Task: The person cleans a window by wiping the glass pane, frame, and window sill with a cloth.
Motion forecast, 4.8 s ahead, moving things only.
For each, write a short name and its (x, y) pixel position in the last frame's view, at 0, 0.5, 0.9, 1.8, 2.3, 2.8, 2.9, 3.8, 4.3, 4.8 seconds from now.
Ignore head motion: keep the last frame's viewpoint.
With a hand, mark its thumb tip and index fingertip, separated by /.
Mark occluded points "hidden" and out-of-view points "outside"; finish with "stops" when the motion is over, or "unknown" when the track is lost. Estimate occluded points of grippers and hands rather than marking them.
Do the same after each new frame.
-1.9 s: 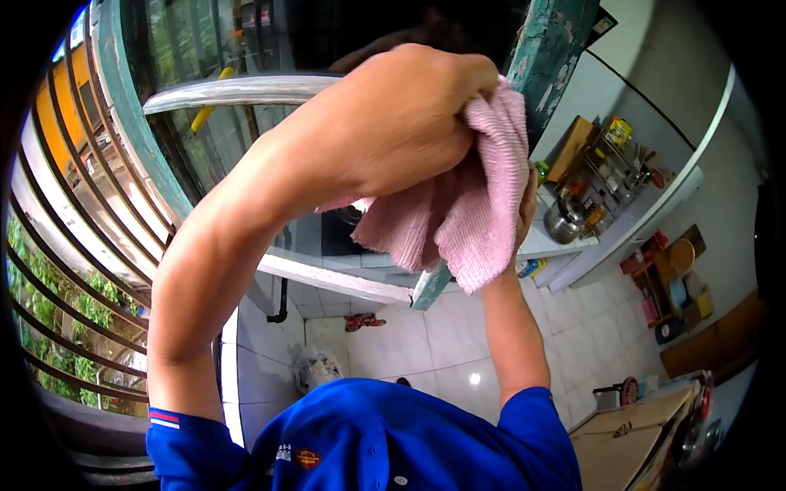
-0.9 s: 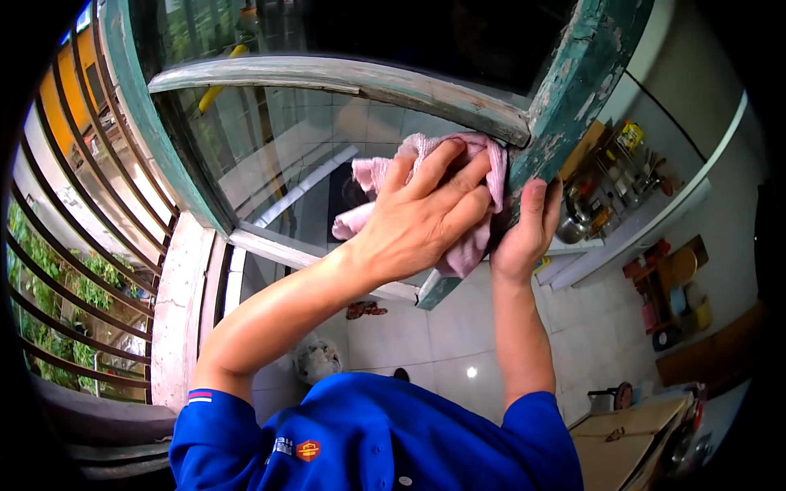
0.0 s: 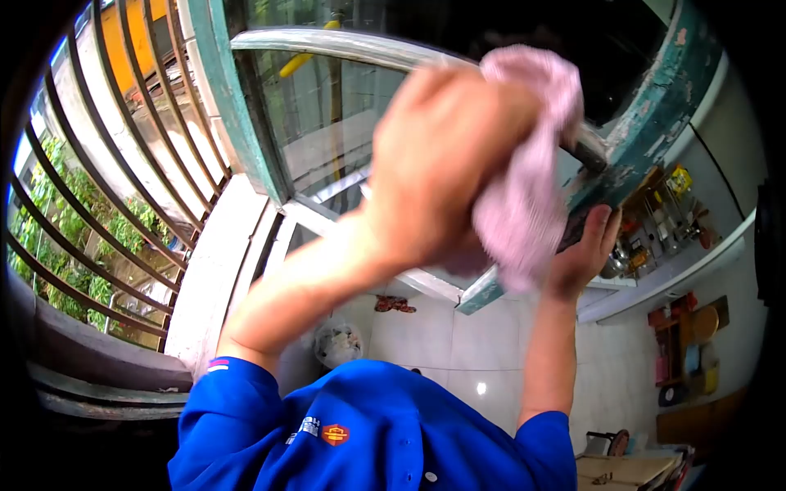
pink cloth: (526, 166) (494, 191) (353, 123) (299, 115) (403, 158) (373, 151) (387, 170) (317, 190) (319, 197) (322, 214)
left hand: (522, 173)/(546, 133) (514, 194)/(534, 167) (357, 119)/(350, 83) (286, 107)/(276, 73) (432, 163)/(444, 134) (393, 159)/(389, 128) (412, 174)/(419, 149) (323, 180)/(290, 163) (320, 187)/(286, 174) (311, 202)/(302, 201)

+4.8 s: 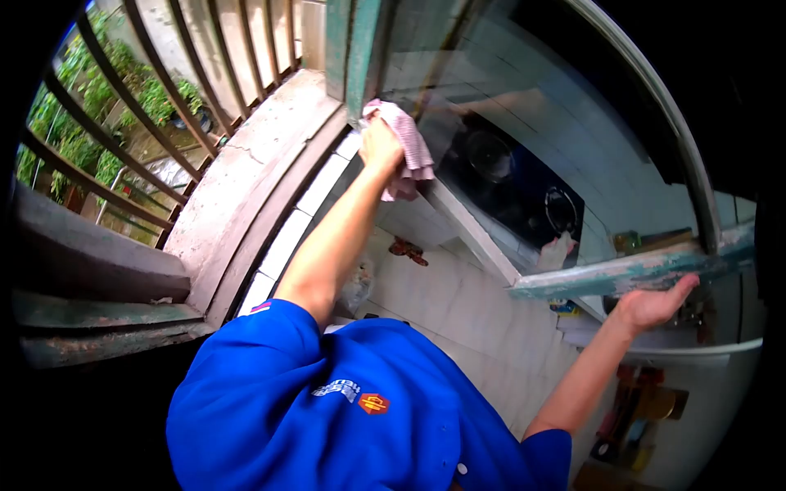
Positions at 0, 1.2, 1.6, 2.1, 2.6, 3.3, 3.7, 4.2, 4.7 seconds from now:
pink cloth: (402, 145) (574, 222) (541, 218) (513, 214) (502, 223) (604, 209) (637, 211) (623, 206) (578, 219)
left hand: (396, 127)/(382, 122) (573, 259)/(601, 251) (536, 252)/(568, 250) (508, 247)/(537, 249) (497, 257)/(524, 257) (596, 247)/(626, 247) (630, 236)/(662, 237) (619, 240)/(653, 242) (570, 256)/(600, 255)

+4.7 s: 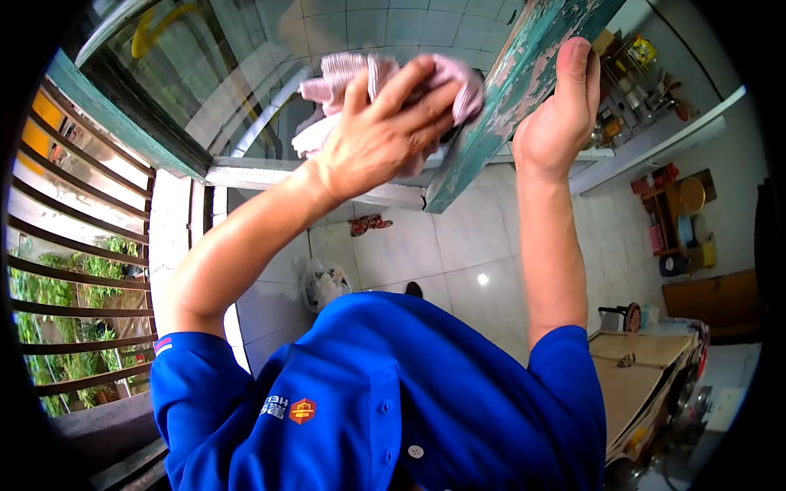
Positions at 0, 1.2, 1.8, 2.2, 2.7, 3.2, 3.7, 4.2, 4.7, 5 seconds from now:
pink cloth: (387, 104) (339, 211) (298, 267) (343, 249) (263, 164) (421, 88) (421, 107) (400, 162) (371, 195) (385, 172)
left hand: (415, 144)/(446, 116) (360, 194)/(361, 167) (324, 249)/(321, 222) (288, 237)/(328, 220) (283, 162)/(258, 147) (439, 110)/(465, 67) (438, 130)/(468, 96) (411, 190)/(437, 166) (398, 218)/(407, 209) (400, 206)/(422, 167)
right hand: (587, 48)/(564, 22) (580, 48)/(563, 19) (343, 241)/(341, 219) (382, 202)/(354, 197) (490, 177)/(529, 144) (502, 141)/(515, 104) (502, 139)/(514, 105) (503, 137)/(512, 105) (501, 137)/(510, 104) (500, 143)/(511, 111)

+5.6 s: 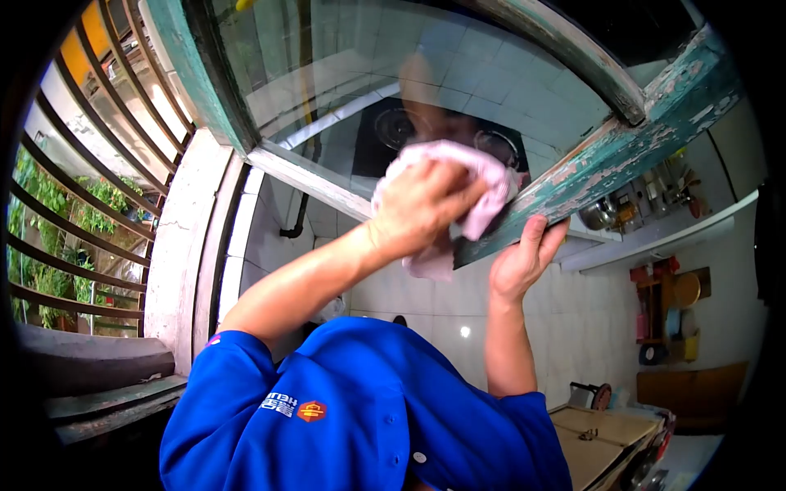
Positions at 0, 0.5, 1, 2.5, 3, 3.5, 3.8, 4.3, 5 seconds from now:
pink cloth: (448, 190) (449, 137) (243, 47) (262, 147) (275, 172) (273, 181) (268, 185) (317, 208) (368, 216)
left hand: (454, 200)/(485, 180) (479, 140)/(511, 114) (255, 29)/(256, 2) (256, 130)/(255, 119) (266, 155)/(266, 147) (262, 155)/(264, 156) (263, 160)/(266, 158) (315, 174)/(311, 172) (359, 190)/(353, 189)
right hand: (541, 217)/(557, 192) (542, 215)/(559, 191) (548, 210)/(563, 187) stops

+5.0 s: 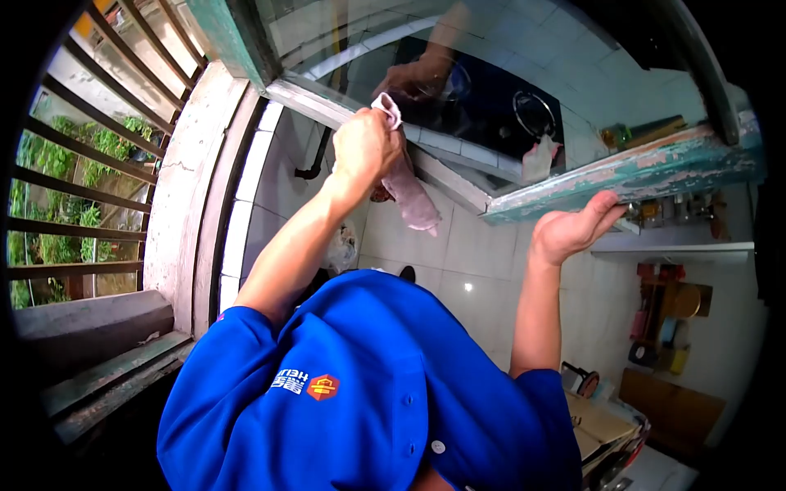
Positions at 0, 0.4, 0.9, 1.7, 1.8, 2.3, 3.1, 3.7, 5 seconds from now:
pink cloth: (403, 166) (433, 186) (452, 189) (512, 189) (516, 186) (530, 172) (608, 133) (642, 149) outside
left hand: (396, 135)/(389, 133) (434, 163)/(423, 161) (464, 169)/(451, 163) (521, 203)/(516, 187) (522, 192)/(518, 177) (540, 165)/(542, 148) (614, 120)/(632, 91) (639, 142)/(661, 122) outside

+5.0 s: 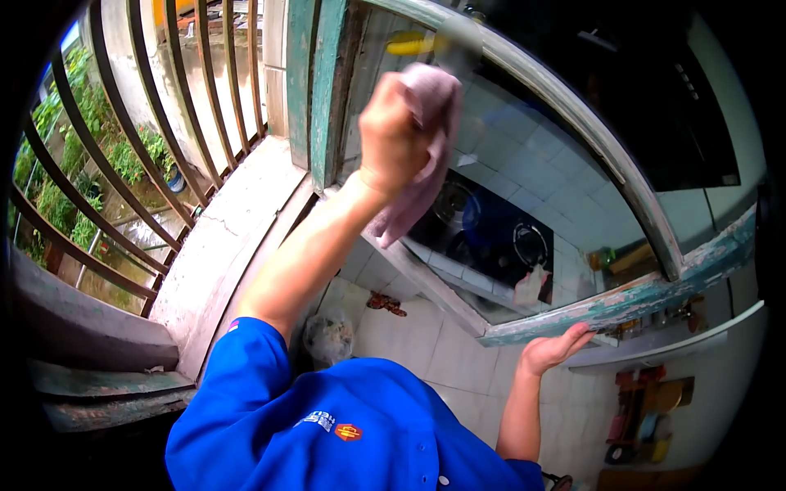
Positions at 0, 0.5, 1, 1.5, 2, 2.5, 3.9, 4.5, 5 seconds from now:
pink cloth: (424, 147) (366, 108) (366, 122) (367, 140) (383, 153) (504, 212) (392, 47) (584, 203) (398, 49)
left hand: (422, 92)/(419, 75) (375, 53)/(371, 39) (370, 86)/(371, 69) (370, 94)/(375, 76) (381, 107)/(384, 87) (511, 187)/(531, 168) outside (554, 31)/(575, 31) outside
right hand: (589, 325)/(601, 310) (590, 327)/(603, 312) (590, 327)/(602, 312) (588, 326)/(598, 312) (583, 328)/(599, 309) (581, 334)/(596, 312) (579, 338)/(594, 317) stops

